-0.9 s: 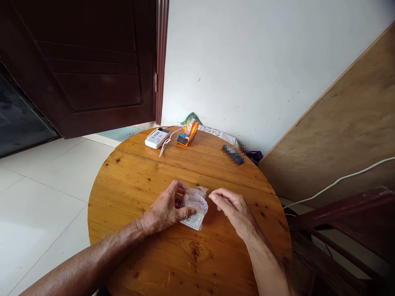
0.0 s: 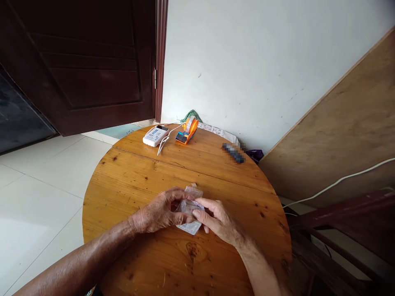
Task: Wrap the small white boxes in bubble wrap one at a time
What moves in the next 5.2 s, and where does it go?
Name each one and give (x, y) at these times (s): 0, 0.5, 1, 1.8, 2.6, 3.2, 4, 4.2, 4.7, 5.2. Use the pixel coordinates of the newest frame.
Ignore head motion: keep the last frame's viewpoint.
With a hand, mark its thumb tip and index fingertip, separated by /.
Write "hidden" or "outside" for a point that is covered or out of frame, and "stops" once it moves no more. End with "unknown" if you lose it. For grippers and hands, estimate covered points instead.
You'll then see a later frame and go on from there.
pink bubble wrap sheet: (190, 210) (191, 212) (191, 214) (191, 215) (189, 205) stops
small white box: hidden hidden hidden (191, 218) (189, 207) (190, 204) (188, 203) hidden hidden hidden
left hand: (198, 220)/(195, 203) (194, 221)/(190, 206) (194, 221)/(189, 206) (196, 211)/(192, 188) (189, 193)/(187, 182) (188, 209)/(191, 199) (190, 209)/(190, 195) (189, 208)/(190, 198) stops
right hand: (192, 209)/(186, 210) (201, 193)/(199, 194) (196, 195)/(195, 194) (194, 193)/(193, 200) (194, 187)/(190, 195) (194, 186)/(190, 189) (199, 204)/(189, 200) (199, 206)/(190, 205) (198, 207)/(189, 206) (197, 204)/(189, 202)

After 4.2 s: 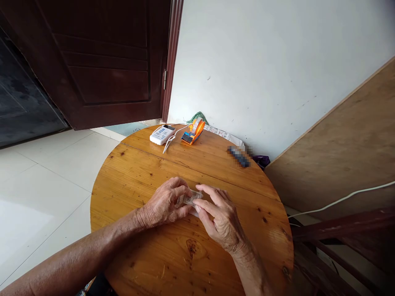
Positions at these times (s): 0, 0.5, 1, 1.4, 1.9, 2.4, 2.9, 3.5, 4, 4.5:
left hand: (192, 206)/(193, 197) (193, 207)/(192, 198) (191, 206)/(191, 197) (189, 203)/(190, 197) (186, 199)/(192, 198) (183, 194)/(188, 194) (181, 188)/(185, 188) (186, 190)/(185, 189) (185, 197)/(188, 183) (185, 200)/(188, 181)
right hand: (201, 205)/(192, 203) (200, 205)/(192, 204) (200, 203)/(192, 200) (214, 194)/(210, 196) (203, 201)/(196, 198) (213, 197)/(209, 202) (214, 193)/(211, 199) (212, 205)/(206, 196) (201, 187)/(198, 182) (194, 180)/(192, 174)

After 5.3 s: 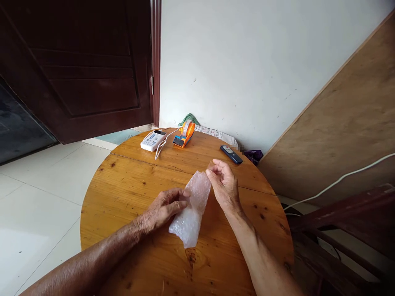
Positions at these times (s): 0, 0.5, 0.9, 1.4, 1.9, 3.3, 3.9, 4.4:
pink bubble wrap sheet: (192, 210) (185, 211) (191, 193) (190, 193) (187, 191) (183, 212) stops
small white box: hidden hidden (185, 205) (185, 205) (185, 205) (188, 213) (247, 215) (251, 229)
left hand: (190, 204)/(191, 199) (180, 202)/(185, 183) (180, 191)/(177, 178) (170, 196)/(174, 183) (166, 192)/(173, 174) (183, 234)/(188, 196) (193, 254)/(186, 198) (190, 251)/(185, 197)
right hand: (208, 170)/(211, 163) (188, 193)/(191, 180) (208, 185)/(203, 175) (210, 188)/(204, 177) (209, 189)/(209, 173) (193, 207)/(188, 193) (250, 219)/(251, 199) (191, 208)/(190, 190)

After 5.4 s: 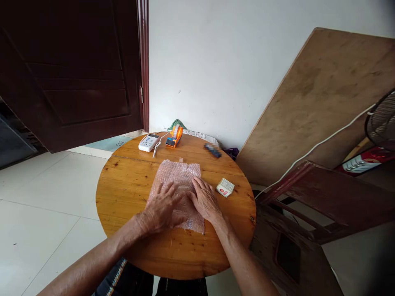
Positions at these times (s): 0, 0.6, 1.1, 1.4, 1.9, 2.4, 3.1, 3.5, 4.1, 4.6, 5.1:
pink bubble wrap sheet: (178, 194) (176, 194) (176, 195) (175, 196) (178, 197) (178, 197) (178, 197) (179, 194) (181, 181) stops
small white box: (225, 187) (225, 187) (225, 187) (187, 188) (185, 186) (180, 189) stops
left hand: (185, 218)/(184, 192) (189, 229)/(188, 203) (189, 229)/(188, 204) (190, 230)/(190, 203) (173, 219)/(173, 191) (174, 219)/(172, 189) (165, 224)/(168, 219) (168, 211)/(169, 216) (178, 191)/(174, 181) (177, 187)/(176, 186) (178, 187)/(174, 186)
right hand: (189, 191)/(190, 179) (209, 187)/(208, 174) (220, 189)/(222, 181) (186, 192)/(185, 179) (185, 191)/(185, 179) (183, 196)/(181, 179) (187, 193)/(184, 177) (193, 197)/(189, 182) (190, 185)/(190, 190) (190, 187)/(187, 186) (190, 188)/(196, 193)

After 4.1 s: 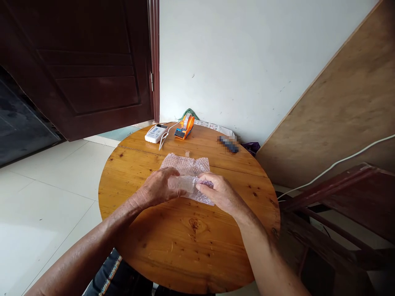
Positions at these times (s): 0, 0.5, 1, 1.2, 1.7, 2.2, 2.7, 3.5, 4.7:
pink bubble wrap sheet: (187, 178) (188, 178) (188, 179) (186, 180) (185, 179) (180, 173) (185, 178) (187, 180) (174, 174)
left hand: (183, 189)/(179, 177) (182, 184)/(181, 183) (183, 184)/(179, 183) (183, 184)/(180, 181) (182, 184)/(183, 180) (183, 182)/(183, 178) (179, 184)/(183, 177) (179, 183)/(179, 184) (160, 184)/(156, 180)
right hand: (198, 184)/(198, 189) (197, 185)/(194, 184) (198, 186)/(205, 193) (198, 185)/(205, 190) (204, 181)/(199, 179) (189, 193)/(182, 189) (191, 182)/(191, 184) (189, 183)/(190, 184) (178, 193)/(176, 190)

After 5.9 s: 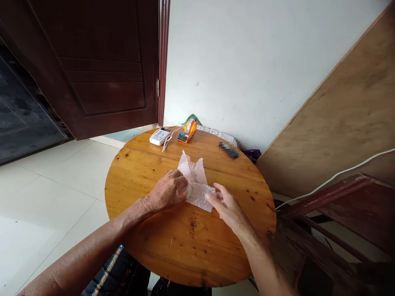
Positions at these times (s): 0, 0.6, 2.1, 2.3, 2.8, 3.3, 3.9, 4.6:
pink bubble wrap sheet: (195, 182) (193, 182) (189, 181) (188, 180) (193, 181) (192, 179) (188, 177) (186, 174)
right hand: (207, 192)/(211, 183) (203, 187)/(205, 182) (198, 191)/(193, 187) (197, 194)/(190, 186) (198, 190)/(203, 199) (197, 187)/(199, 178) (191, 184)/(194, 173) (188, 198)/(185, 170)

